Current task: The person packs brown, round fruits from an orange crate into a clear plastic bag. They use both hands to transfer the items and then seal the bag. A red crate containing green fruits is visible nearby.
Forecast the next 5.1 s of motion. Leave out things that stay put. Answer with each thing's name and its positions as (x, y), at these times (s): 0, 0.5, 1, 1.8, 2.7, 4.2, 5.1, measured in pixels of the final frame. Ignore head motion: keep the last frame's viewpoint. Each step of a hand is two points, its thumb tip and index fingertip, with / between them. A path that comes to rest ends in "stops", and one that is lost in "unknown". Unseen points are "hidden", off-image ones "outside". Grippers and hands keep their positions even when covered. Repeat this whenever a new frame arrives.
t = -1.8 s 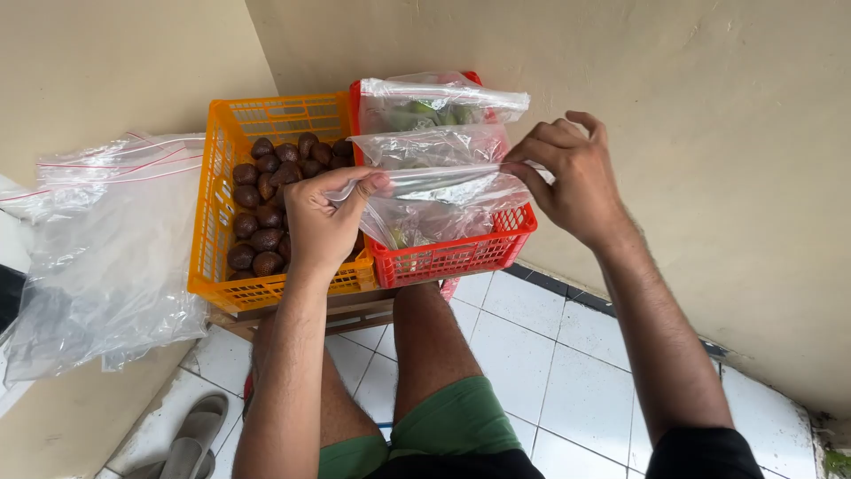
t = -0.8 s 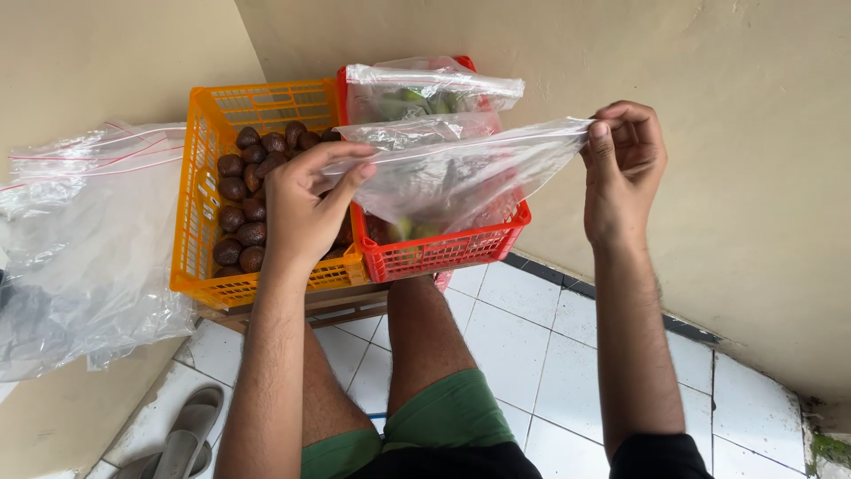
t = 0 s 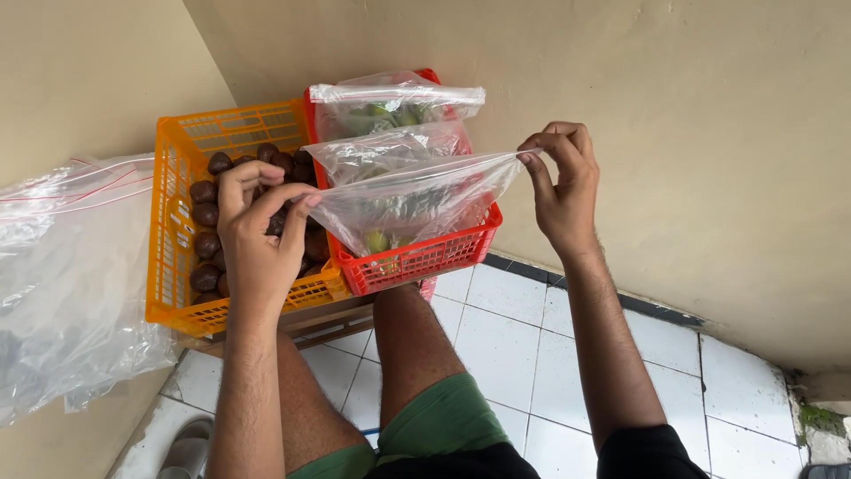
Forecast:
left hand: (309, 190)/(310, 189) (341, 216)/(323, 185) (304, 193)/(308, 185) (321, 205)/(325, 205) (333, 213)/(330, 210) (333, 217)/(336, 220) (353, 222)/(354, 222)
right hand: (526, 146)/(524, 145) (503, 169)/(512, 145) (512, 148)/(510, 138) (493, 160)/(491, 157) (479, 171)/(481, 170) (471, 181)/(465, 177) (473, 185)/(474, 186)

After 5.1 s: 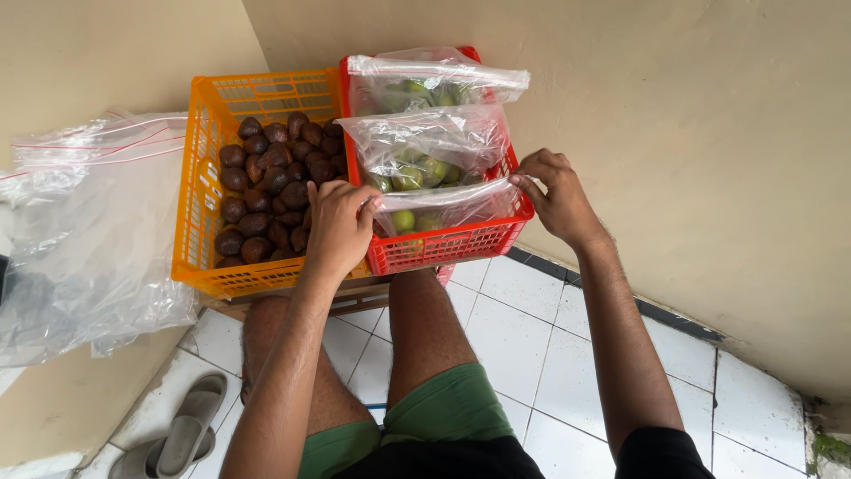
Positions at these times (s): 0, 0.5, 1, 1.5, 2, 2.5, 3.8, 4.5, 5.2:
clear plastic bag of green fruits: (441, 210) (423, 215) (430, 214) (432, 217) (444, 212) (438, 214) (431, 212) (402, 216) (410, 223)
left hand: (381, 202)/(381, 202) (367, 190)/(375, 192) (406, 204)/(405, 204) (406, 209)/(407, 208) (427, 206)/(414, 215) (427, 214)/(418, 223) (419, 215)/(411, 221) (324, 229)/(330, 225) (33, 239)/(60, 232)
right hand: (509, 175)/(509, 177) (460, 202)/(450, 192) (460, 194)/(450, 195) (457, 195)/(449, 197) (455, 191)/(441, 186) (454, 193)/(444, 192) (453, 194)/(465, 215) (447, 195)/(443, 182) (452, 197)/(447, 188)

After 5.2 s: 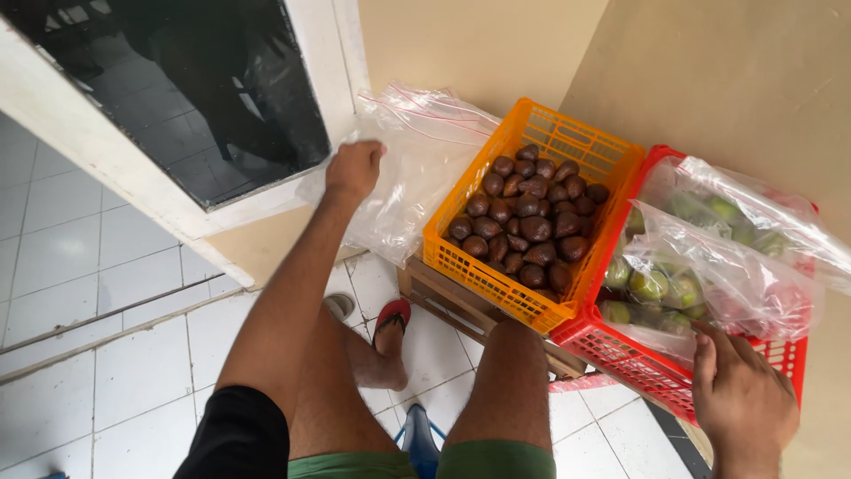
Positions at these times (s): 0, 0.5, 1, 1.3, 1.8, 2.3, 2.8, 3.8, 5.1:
clear plastic bag of green fruits: (652, 333) (651, 334) (648, 334) (648, 332) (646, 332) (643, 329) (693, 355) stops
empty clear zip bag: (406, 173) (475, 98) (429, 155) (453, 157) (545, 184) (497, 194) (510, 186) (534, 196) (531, 191)
left hand: (373, 151)/(385, 155) (433, 44)/(460, 6) (455, 181)/(471, 144) (460, 198)/(472, 198) (424, 139)/(440, 148) (471, 262)/(481, 227) (487, 222)/(493, 223) (499, 205)/(508, 219) (510, 237)/(504, 231)
right hand: (710, 340)/(701, 325) (706, 346)/(695, 330) (699, 343)/(691, 336) (700, 341)/(691, 335) (708, 343)/(692, 333) (707, 342)/(692, 333) (674, 334)/(680, 307) (573, 239)/(591, 201) (587, 232)/(596, 201)

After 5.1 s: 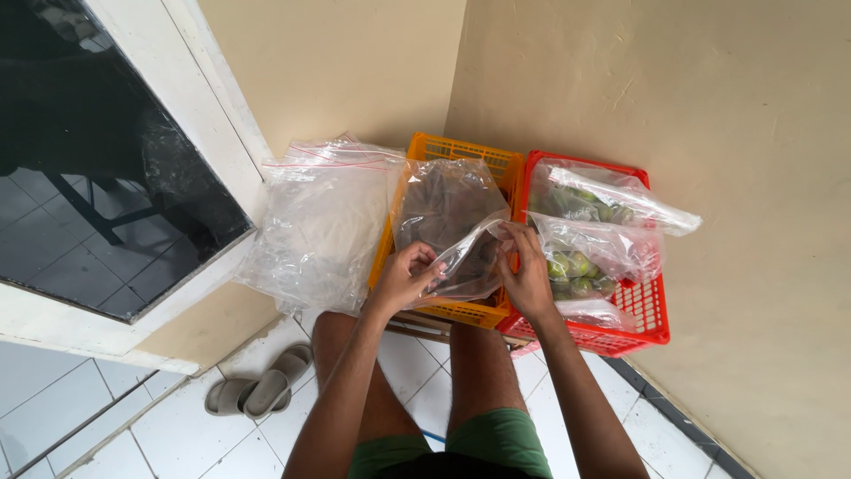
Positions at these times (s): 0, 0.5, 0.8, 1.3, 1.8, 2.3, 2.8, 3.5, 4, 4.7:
empty clear zip bag: (449, 226) (460, 224) (454, 226) (461, 250) (453, 261) (447, 274) (447, 261) (458, 261) (480, 263) (451, 237)
left hand: (445, 269)/(438, 264) (424, 266)/(417, 265) (396, 264)/(402, 256) (394, 267)/(395, 265) (385, 281)/(388, 272) (372, 260)/(379, 283) (357, 273)/(367, 264) (407, 288)/(387, 263) (413, 299)/(385, 321) (389, 276)/(389, 275)
right hand: (500, 249)/(499, 224) (511, 249)/(516, 223) (507, 259)/(501, 247) (523, 269)/(516, 259) (538, 288)/(538, 280) (528, 297)/(517, 314) (523, 304)/(522, 300) (499, 310)/(517, 281) (563, 293)/(576, 277) (505, 286)/(500, 286)

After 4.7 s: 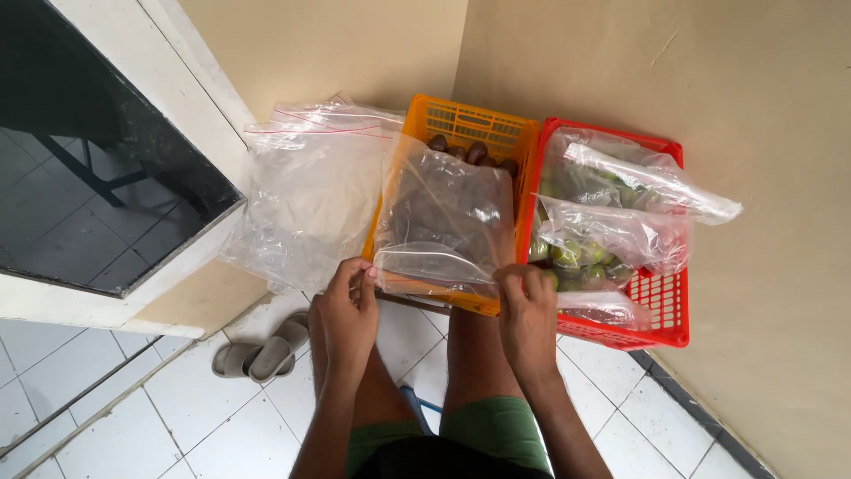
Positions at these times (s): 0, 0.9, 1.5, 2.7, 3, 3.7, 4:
empty clear zip bag: (443, 226) (436, 271) (455, 266) (448, 258) (463, 220) (464, 234) (463, 234)
left hand: (371, 271)/(372, 269) (373, 272)/(371, 273) (434, 296)/(437, 288) (391, 271)/(398, 259) (422, 239)/(417, 233) (434, 245)/(424, 235) (418, 240)/(418, 228)
right hand: (503, 283)/(497, 283) (518, 285)/(510, 273) (523, 276)/(516, 287) (494, 296)/(499, 261) (517, 253)/(519, 220) (521, 260)/(505, 239) (507, 272)/(502, 243)

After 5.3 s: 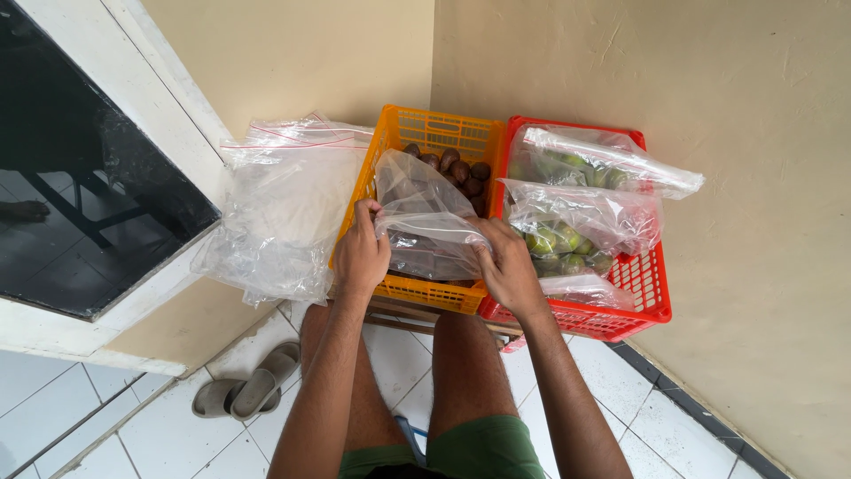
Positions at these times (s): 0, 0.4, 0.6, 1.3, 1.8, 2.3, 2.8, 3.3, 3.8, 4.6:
empty clear zip bag: (425, 220) (424, 219) (425, 219) (425, 219) (424, 219) (426, 213) (416, 267) (399, 281) (390, 313) (421, 337)
left hand: (378, 221)/(377, 211) (379, 219)/(378, 212) (379, 220)/(378, 212) (379, 222)/(377, 214) (379, 227)/(377, 213) (371, 242)/(358, 220) (355, 295)/(356, 280) (328, 299)/(344, 317) (306, 318)/(312, 339) (316, 357)/(322, 382)
right hand: (473, 237)/(460, 223) (475, 236)/(461, 236) (472, 235)/(462, 242) (472, 233)/(463, 245) (472, 234)/(462, 242) (489, 231)/(470, 221) (499, 257)/(479, 220) (472, 287)/(482, 237) (493, 330)/(484, 311) (493, 380)/(489, 369)

